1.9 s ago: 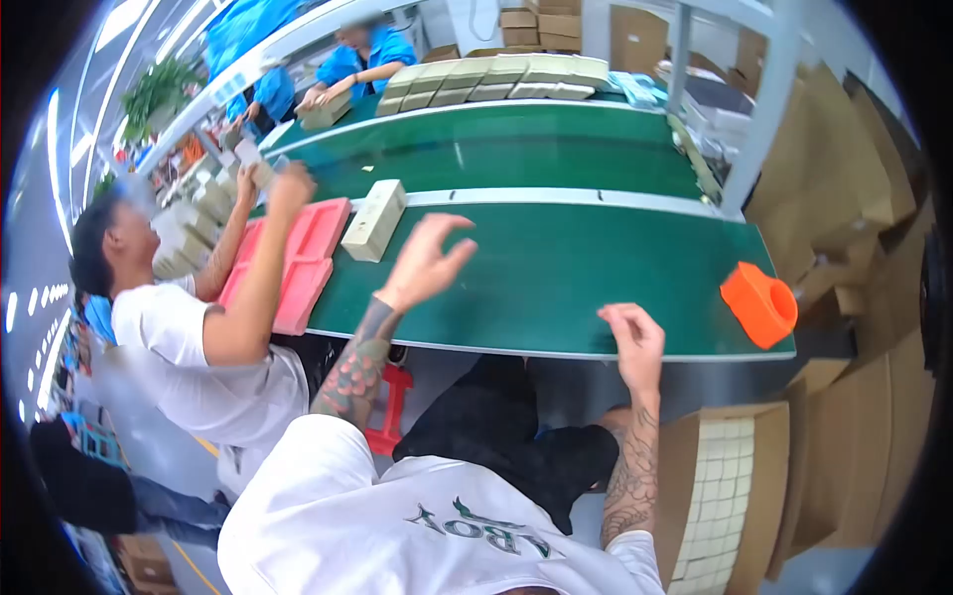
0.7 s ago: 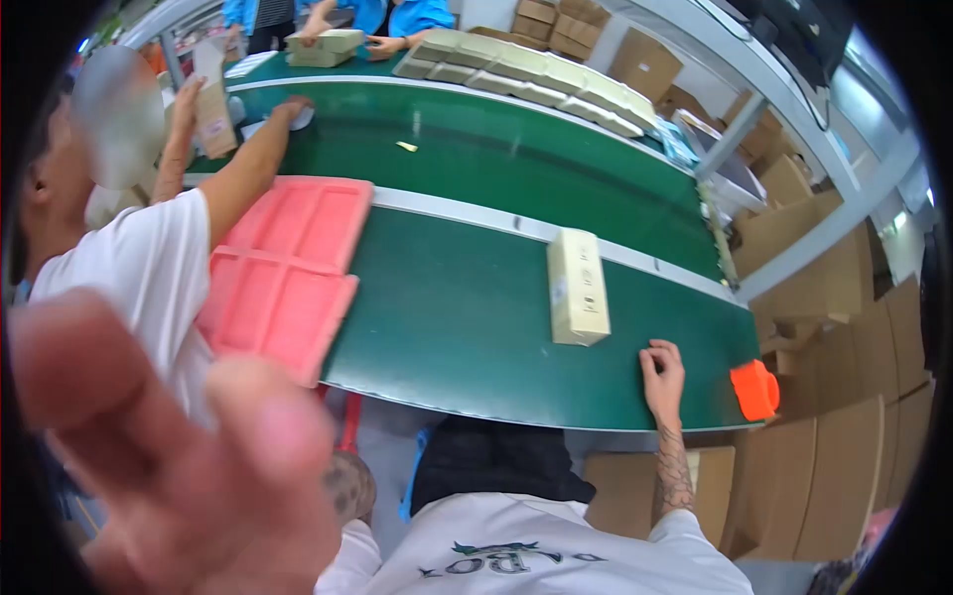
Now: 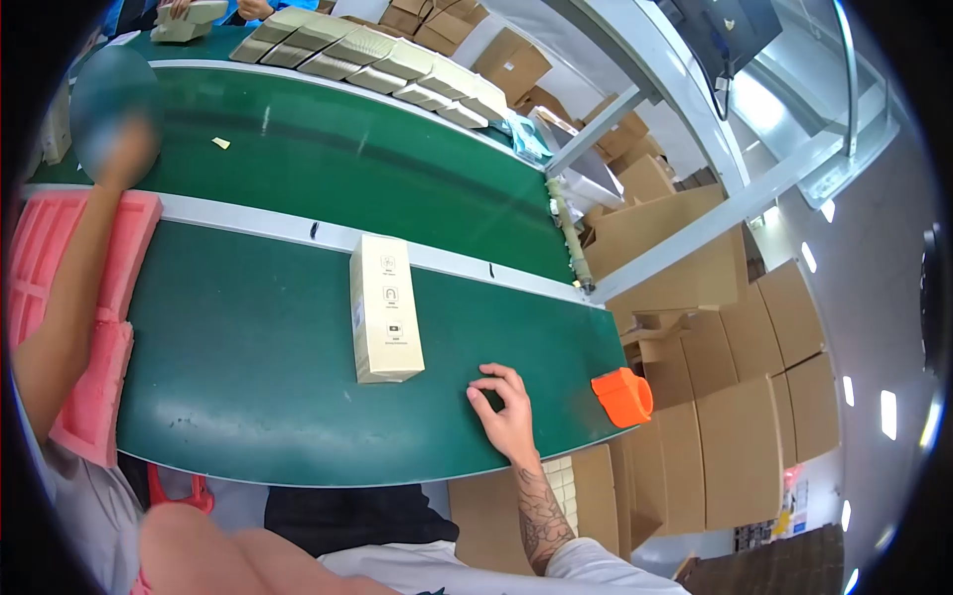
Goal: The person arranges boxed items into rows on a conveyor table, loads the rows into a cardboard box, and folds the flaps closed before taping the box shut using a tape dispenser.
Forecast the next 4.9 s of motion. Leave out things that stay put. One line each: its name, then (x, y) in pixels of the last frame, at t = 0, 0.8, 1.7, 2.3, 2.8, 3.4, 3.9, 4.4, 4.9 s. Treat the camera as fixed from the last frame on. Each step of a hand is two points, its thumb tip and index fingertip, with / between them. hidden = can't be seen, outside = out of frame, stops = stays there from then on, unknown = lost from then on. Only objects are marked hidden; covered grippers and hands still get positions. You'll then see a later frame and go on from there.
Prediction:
cream product box: hidden hidden hidden hidden (224, 228) (224, 228) (224, 228) (222, 229) (351, 299)

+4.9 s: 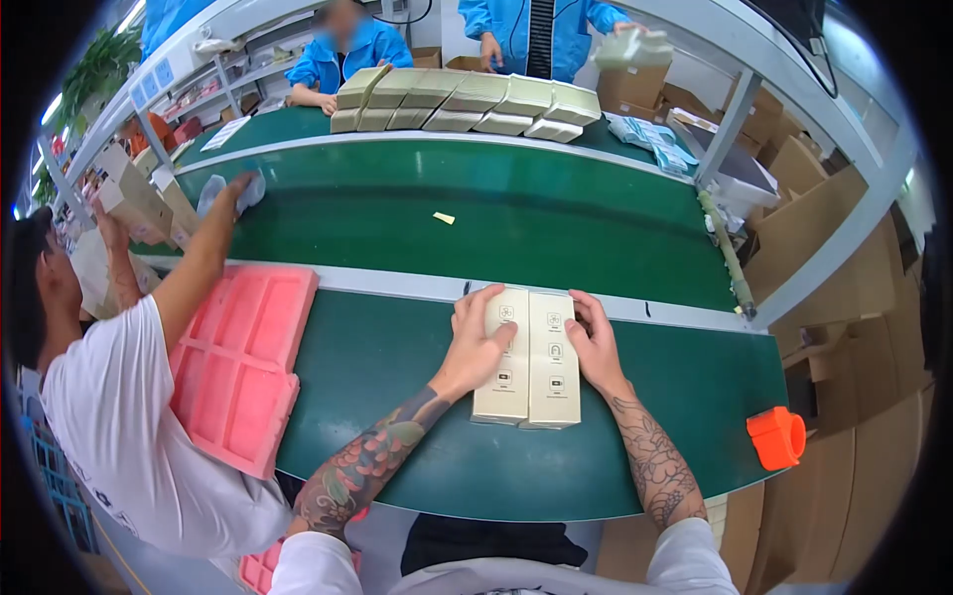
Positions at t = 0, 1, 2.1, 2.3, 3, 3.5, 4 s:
cream product box: hidden hidden hidden hidden (340, 294) (364, 296) (448, 333)
left hand: (511, 329)/(498, 288) (498, 327)/(498, 299) (499, 329)/(497, 298) (500, 329)/(497, 299) (489, 324)/(489, 296) (372, 296)/(356, 265) (465, 349)/(454, 293)
right hand: (565, 322)/(569, 293) (571, 313)/(569, 295) (574, 312)/(570, 294) stops

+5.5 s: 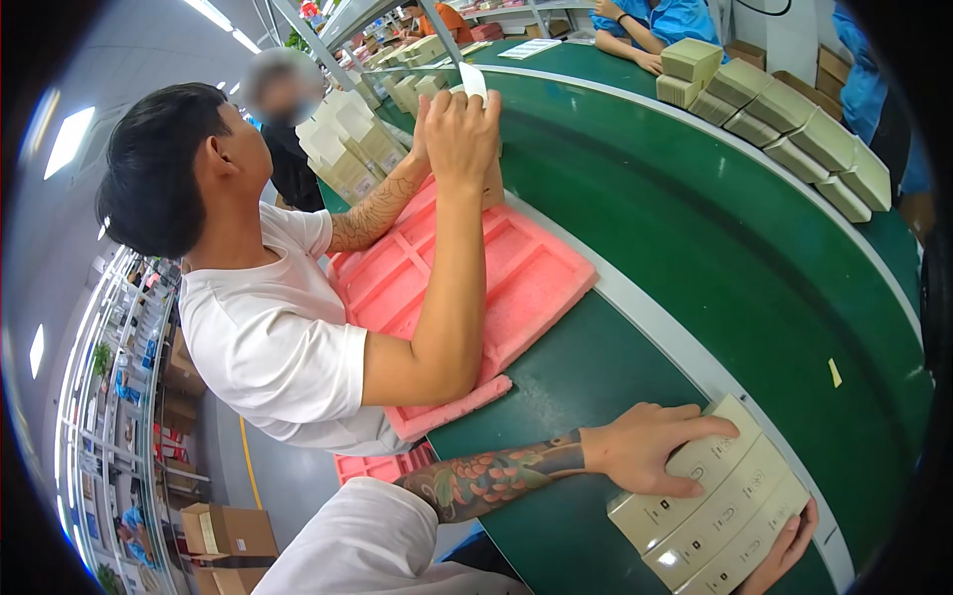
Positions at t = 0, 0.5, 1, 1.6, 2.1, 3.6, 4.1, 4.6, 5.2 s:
left hand: (688, 491)/(731, 428) (692, 484)/(733, 407) (418, 340)/(365, 273) (275, 552)/(170, 465) (303, 483)/(199, 415) (415, 584)/(355, 516) unknown

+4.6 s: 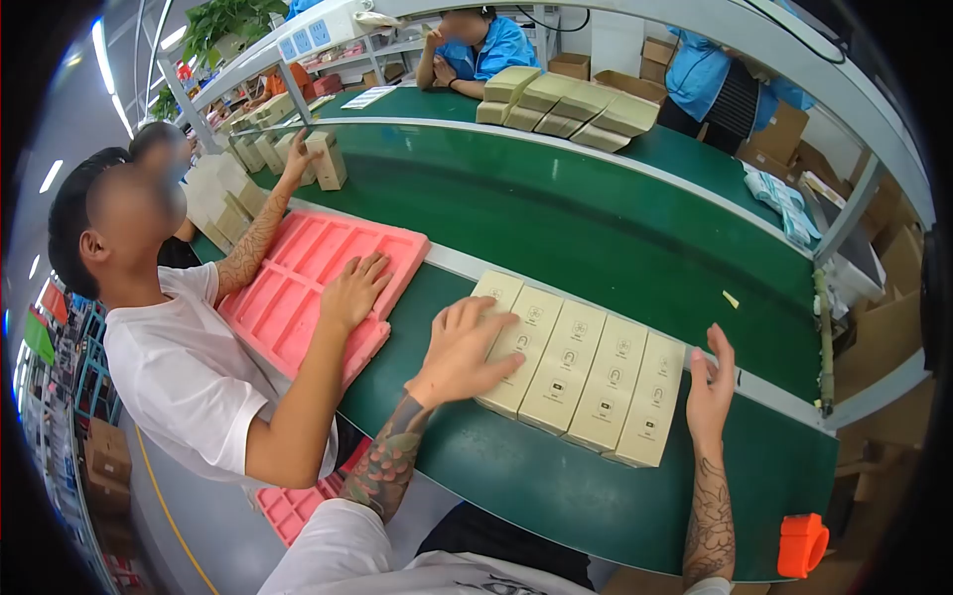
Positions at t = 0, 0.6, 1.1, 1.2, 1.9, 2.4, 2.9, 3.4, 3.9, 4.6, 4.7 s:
cream product box: (652, 399) (652, 399) (652, 399) (652, 399) (652, 399) (652, 399) (748, 442) (742, 433) (734, 433) stops
cream product box: hidden (442, 282) (442, 282) (442, 282) (442, 318) (481, 337) (529, 351) stops
cream product box: hidden hidden hidden hidden hidden hidden hidden hidden (353, 157) (353, 157) (367, 307)
left hand: (514, 355)/(510, 318) (507, 390)/(518, 323) (503, 423)/(524, 336) (504, 398)/(509, 313) (488, 353)/(476, 297) (540, 388)/(524, 316) (626, 392)/(600, 320) (633, 390)/(607, 320) (608, 394)/(600, 324) (451, 288)/(438, 252) (445, 302)/(432, 264)
right hand: (694, 356)/(710, 328) (431, 459)/(409, 420) outside (393, 586)/(363, 569) (573, 447)/(608, 386) (608, 471)/(652, 411) (735, 467)/(742, 435) (749, 442)/(756, 414) (727, 456)/(739, 419) (675, 454)/(709, 411) (674, 456)/(708, 412)

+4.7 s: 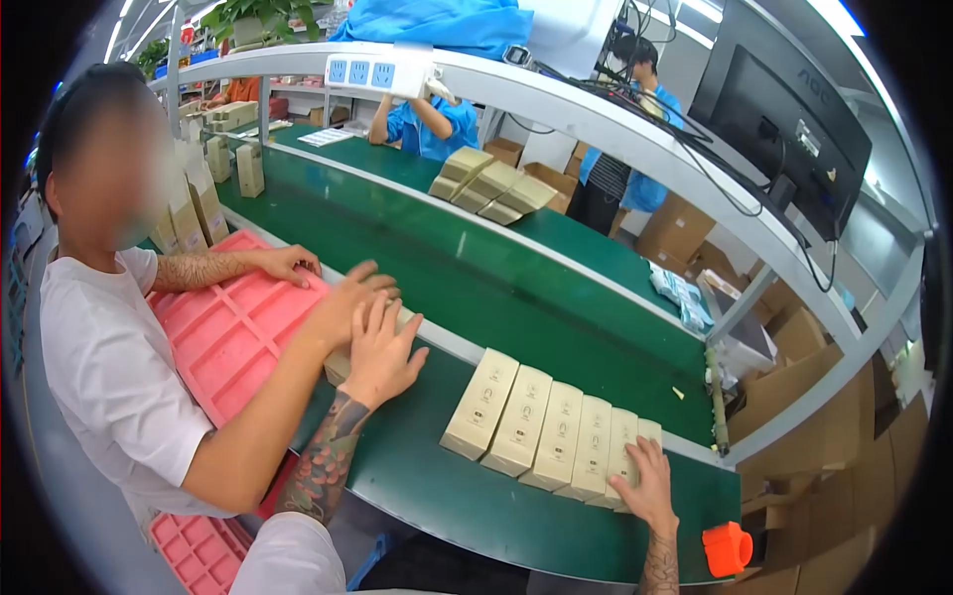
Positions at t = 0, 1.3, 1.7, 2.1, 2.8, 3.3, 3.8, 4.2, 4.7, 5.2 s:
cream product box: (365, 348) (458, 388) (449, 386) stops
left hand: (423, 355)/(417, 319) (483, 422)/(476, 392) (524, 434)/(513, 389) (542, 439)/(549, 400) (546, 442)/(550, 407) unknown
right hand: (607, 484)/(629, 450) (607, 485)/(631, 446) (581, 475)/(597, 431) (563, 465)/(578, 424) (563, 467)/(576, 426) unknown

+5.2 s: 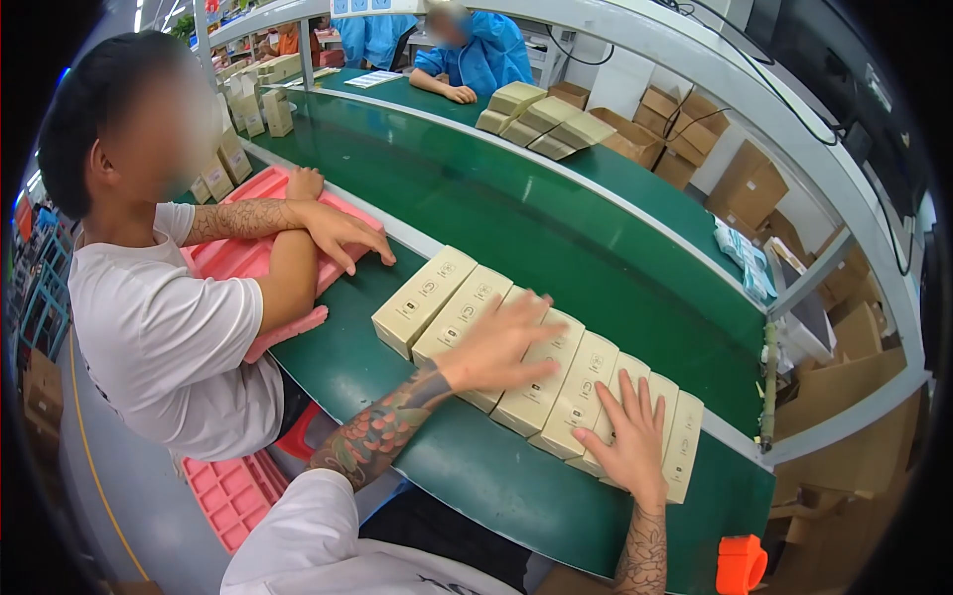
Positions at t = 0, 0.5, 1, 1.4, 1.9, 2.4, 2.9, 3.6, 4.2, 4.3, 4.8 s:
cream product box: (683, 446) (683, 446) (683, 446) (683, 446) (683, 446) (683, 446) (683, 446) (683, 446) (692, 453) (686, 449) (670, 460)
cream product box: (618, 415) (618, 415) (618, 415) (618, 415) (618, 415) (618, 415) (618, 415) (618, 415) (640, 429) (639, 428) (619, 429)
cream product box: (579, 394) (579, 394) (579, 394) (579, 394) (579, 394) (579, 394) (579, 394) (579, 394) (607, 412) (602, 411) (591, 412)
cream product box: (541, 372) (541, 372) (541, 372) (541, 372) (541, 372) (541, 372) (541, 372) (541, 372) (541, 372) (541, 372) (562, 381)
cream product box: (502, 347) (502, 347) (502, 347) (502, 347) (502, 347) (502, 347) (502, 347) (502, 347) (502, 347) (502, 347) (525, 355)
cream product box: (463, 318) (463, 318) (463, 318) (463, 318) (463, 318) (463, 318) (463, 318) (463, 318) (463, 318) (463, 318) (488, 331)
cream product box: (424, 299) (433, 299) (432, 300) (432, 300) (432, 300) (432, 300) (429, 297) (441, 307) stops
cream product box: hidden hidden hidden (396, 154) (382, 270) (388, 258) (400, 272) (411, 280) (411, 280) (411, 280) (416, 286)
left hand: (551, 366)/(556, 322) (474, 310)/(452, 268) (495, 323)/(453, 268) (502, 332)/(460, 275) (461, 278)/(429, 246) (404, 265)/(376, 240) (437, 294)/(402, 257) (451, 306)/(429, 263) (447, 308)/(428, 267) (446, 308)/(427, 268) (440, 307)/(432, 274)
right hand: (575, 433)/(603, 388) (577, 431)/(604, 386) (658, 418)/(677, 385) (699, 399)/(693, 391) (718, 408)/(707, 394) (711, 408)/(700, 398) (716, 408)/(717, 398) (574, 464)/(610, 407) (581, 475)/(622, 419) (574, 473)/(618, 413) (430, 377)/(456, 311)

